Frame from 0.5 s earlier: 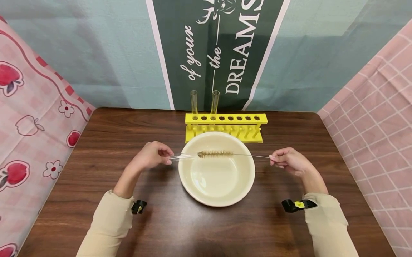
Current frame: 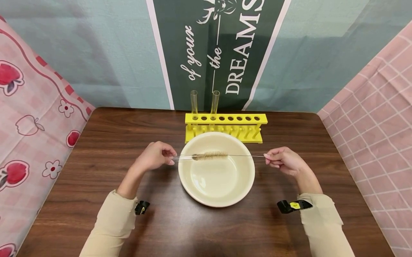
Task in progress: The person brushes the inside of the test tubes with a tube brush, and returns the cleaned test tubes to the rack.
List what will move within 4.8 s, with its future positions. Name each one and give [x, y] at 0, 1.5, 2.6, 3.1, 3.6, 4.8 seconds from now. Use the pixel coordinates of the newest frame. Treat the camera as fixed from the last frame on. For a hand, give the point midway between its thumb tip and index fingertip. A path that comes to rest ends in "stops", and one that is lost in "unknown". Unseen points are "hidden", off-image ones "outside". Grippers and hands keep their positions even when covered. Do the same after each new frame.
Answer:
clear glass test tube: [173, 158] [177, 156] [184, 154] [192, 155] stops
wire-handled tube brush: [230, 156] [222, 153] [213, 153] [200, 155] [200, 155] [204, 156]
left hand: [177, 160] [184, 159] [191, 159] [199, 160] stops
right hand: [271, 160] [263, 156] [251, 155] [239, 157] [238, 159] [242, 161]

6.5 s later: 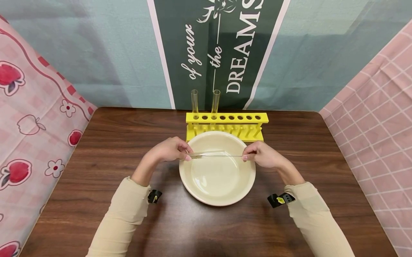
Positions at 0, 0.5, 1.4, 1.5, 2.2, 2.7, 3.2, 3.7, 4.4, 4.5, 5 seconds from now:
clear glass test tube: [189, 155] [188, 156] [182, 158] [182, 158] [176, 160] [170, 161] [168, 162] [161, 161] [164, 162] [164, 162] [168, 163]
wire-handled tube brush: [210, 156] [212, 156] [219, 156] [220, 156] [228, 156] [232, 156] [233, 157] [243, 157] [237, 159] stops
left hand: [194, 159] [192, 159] [186, 162] [185, 162] [177, 164] [172, 164] [171, 164] [163, 163] [168, 163] [168, 164] [172, 164]
right hand: [248, 161] [251, 160] [258, 161] [259, 160] [270, 162] [275, 162] [278, 163] [289, 164] [282, 164] [282, 164] [278, 165]

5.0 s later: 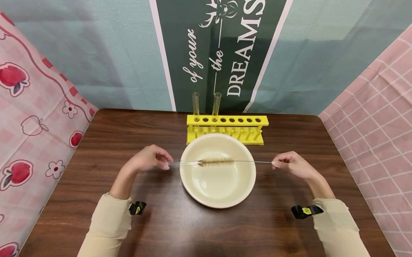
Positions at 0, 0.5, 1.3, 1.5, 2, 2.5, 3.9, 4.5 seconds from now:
clear glass test tube: [169, 164] [175, 160] [177, 158] [179, 157] [181, 156] [183, 156] [192, 158] [194, 160]
wire-handled tube brush: [236, 161] [232, 158] [226, 157] [224, 155] [220, 155] [214, 155] [201, 159] [203, 161]
left hand: [173, 166] [178, 162] [181, 162] [183, 160] [186, 160] [189, 160] [199, 162] [198, 164]
right hand: [278, 167] [275, 166] [268, 163] [266, 161] [261, 160] [253, 157] [238, 164] [241, 163]

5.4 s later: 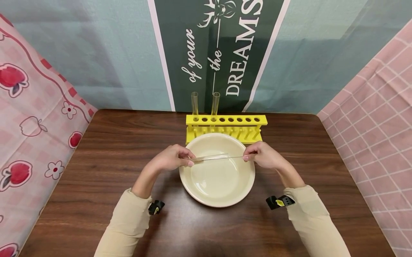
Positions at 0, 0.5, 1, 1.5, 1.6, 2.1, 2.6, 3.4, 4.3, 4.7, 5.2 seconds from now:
clear glass test tube: [192, 160] [189, 162] [183, 163] [179, 164] [178, 164] [172, 165] [164, 167] [153, 157] [180, 130] [194, 122] [214, 110]
wire-handled tube brush: [212, 159] [217, 160] [219, 159] [221, 160] [221, 160] [225, 159] [227, 159] [233, 161] stops
left hand: [196, 164] [192, 165] [186, 167] [181, 168] [179, 169] [172, 168] [165, 168] [154, 160] [183, 136] [196, 128] [219, 119]
right hand: [250, 160] [254, 161] [259, 162] [263, 162] [264, 162] [267, 162] [270, 162] [272, 164] [269, 164] [271, 160] [273, 158]

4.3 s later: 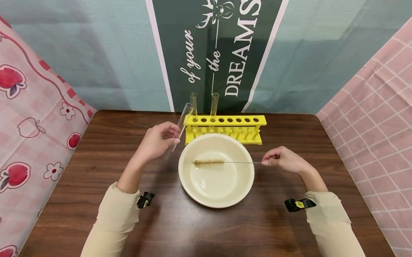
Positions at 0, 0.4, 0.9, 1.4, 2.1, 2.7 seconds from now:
clear glass test tube: [179, 131] [193, 123] [213, 111] [231, 103] [237, 96] [234, 107]
left hand: [182, 137] [195, 129] [218, 119] [235, 109] [241, 101] [239, 107]

